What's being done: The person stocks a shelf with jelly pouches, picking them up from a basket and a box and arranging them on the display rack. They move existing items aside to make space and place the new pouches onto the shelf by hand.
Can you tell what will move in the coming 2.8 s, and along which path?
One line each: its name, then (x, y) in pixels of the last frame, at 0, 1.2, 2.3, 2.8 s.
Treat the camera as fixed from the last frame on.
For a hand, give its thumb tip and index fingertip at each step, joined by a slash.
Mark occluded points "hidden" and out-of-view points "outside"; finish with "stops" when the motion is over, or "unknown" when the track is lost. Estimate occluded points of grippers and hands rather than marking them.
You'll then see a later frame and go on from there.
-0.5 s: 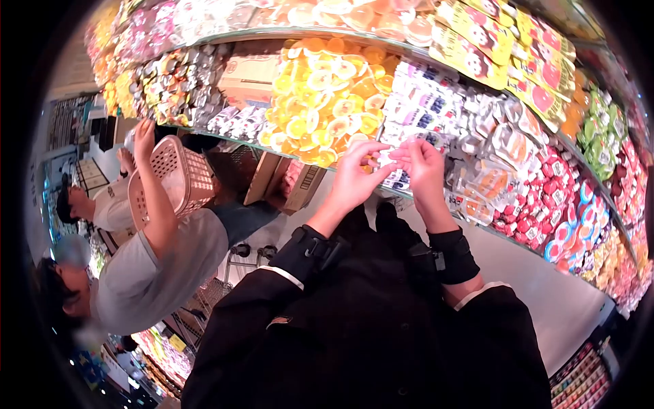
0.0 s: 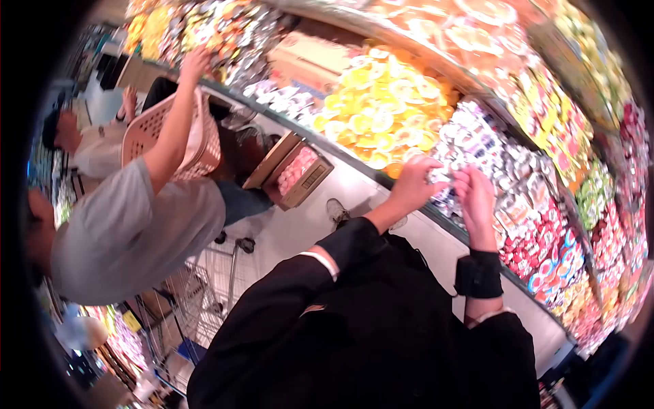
white and purple jelly pouch: (442, 177) (426, 228) (491, 138) (492, 138)
left hand: (445, 183)/(440, 167) (414, 230)/(414, 219) (489, 138)/(486, 127) (484, 127)/(475, 120)
right hand: (472, 166)/(463, 167) (439, 216)/(441, 213) (469, 162)/(495, 148) (481, 168)/(501, 152)

